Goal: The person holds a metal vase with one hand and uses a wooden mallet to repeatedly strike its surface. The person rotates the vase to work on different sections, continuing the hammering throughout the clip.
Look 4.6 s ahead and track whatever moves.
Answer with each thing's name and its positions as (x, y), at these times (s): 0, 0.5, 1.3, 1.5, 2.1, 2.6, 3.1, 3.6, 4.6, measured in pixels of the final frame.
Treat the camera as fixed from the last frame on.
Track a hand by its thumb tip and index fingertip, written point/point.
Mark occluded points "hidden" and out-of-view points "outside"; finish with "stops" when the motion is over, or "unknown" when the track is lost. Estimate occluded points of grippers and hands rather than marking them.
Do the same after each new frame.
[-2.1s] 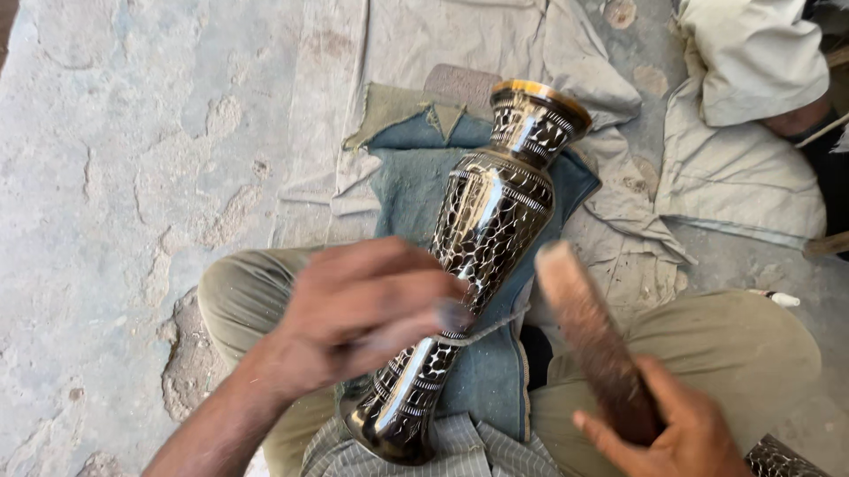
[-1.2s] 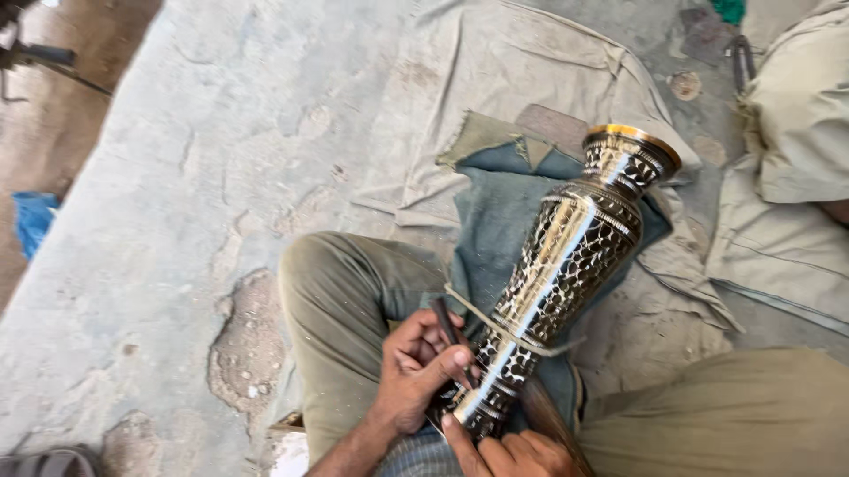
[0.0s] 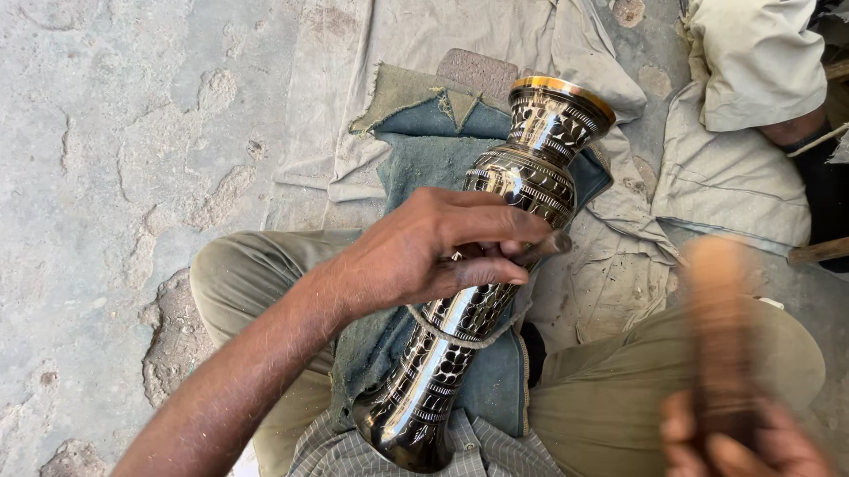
wooden mallet stick: (723, 358) (801, 425) (732, 302) (761, 344) (689, 247) (786, 218) (753, 242) (778, 286) (801, 283)
small metal chisel: (537, 249) (555, 285) (525, 214) (530, 212) (551, 240) (558, 241) (558, 240) (562, 235) (552, 232)
left hand: (528, 284)/(553, 236) (531, 307)/(584, 277) (524, 253)/(535, 198) (528, 251)/(542, 195) (541, 264)/(567, 219) (541, 274)/(571, 222) (537, 270)/(569, 216) (539, 270)/(574, 217) (536, 264)/(562, 211)
right hand: (709, 440)/(690, 369) (660, 405)/(701, 381) (592, 380)/(608, 361) (662, 354)/(689, 326) (730, 291)/(736, 248) (727, 295)/(738, 253) (718, 296)/(724, 258) (713, 290)/(720, 250) (736, 269)/(767, 265)

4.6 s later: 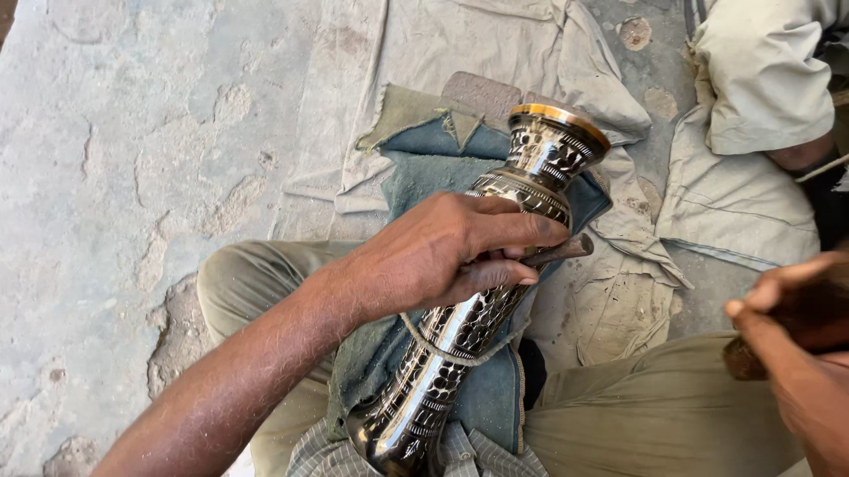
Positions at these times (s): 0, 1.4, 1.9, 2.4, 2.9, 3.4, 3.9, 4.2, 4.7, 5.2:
wooden mallet stick: (803, 311) (803, 234) (800, 179) (711, 203) (652, 237) (710, 258) (833, 251) (722, 266) (796, 244) (741, 266)
small metal chisel: (550, 253) (557, 223) (550, 241) (558, 244) stops
left hand: (534, 284)/(562, 233) (548, 264)/(570, 204) (538, 273)/(560, 214) (544, 279)/(568, 226) (544, 282)/(572, 227) (544, 282)/(573, 226) (542, 277)/(574, 222) (545, 276)/(575, 220) (543, 277)/(574, 225) (539, 282)/(578, 227)
right hand: (738, 295)/(769, 291) (695, 303)/(708, 267) (723, 283)/(738, 272) (702, 283)/(721, 246) (701, 289)/(722, 258) (737, 312)/(760, 297) (752, 311)/(773, 268) (740, 317)/(753, 285) (741, 326)/(751, 289) (739, 319)/(754, 281)

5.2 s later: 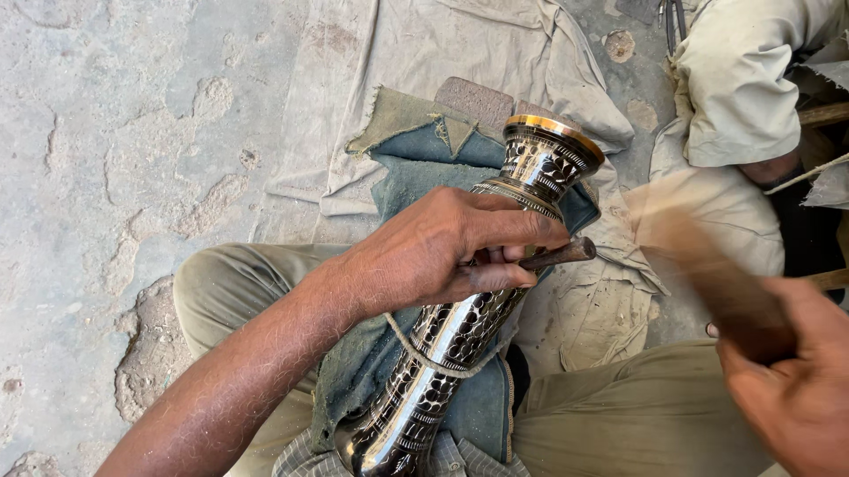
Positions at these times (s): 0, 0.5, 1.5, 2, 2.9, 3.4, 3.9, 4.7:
wooden mallet stick: (716, 276) (730, 264) (766, 259) (815, 275) (818, 155) (695, 242) (661, 223) (682, 275)
small metal chisel: (552, 256) (557, 253) (545, 250) (510, 212) (524, 228) (529, 240) (516, 219) hidden
left hand: (528, 291)/(566, 236) (535, 287)/(575, 237) (535, 282)/(565, 235) (509, 255)/(517, 195) (518, 267)/(529, 208) (515, 273)/(535, 220) (519, 257)/(527, 203) outside
right hand: (713, 327)/(728, 291) (718, 326)/(735, 305) (720, 333)/(746, 302) (742, 282)/(772, 269) (740, 286)/(741, 255) (763, 296)/(758, 273) (710, 287)/(719, 247) (651, 318)/(646, 275)

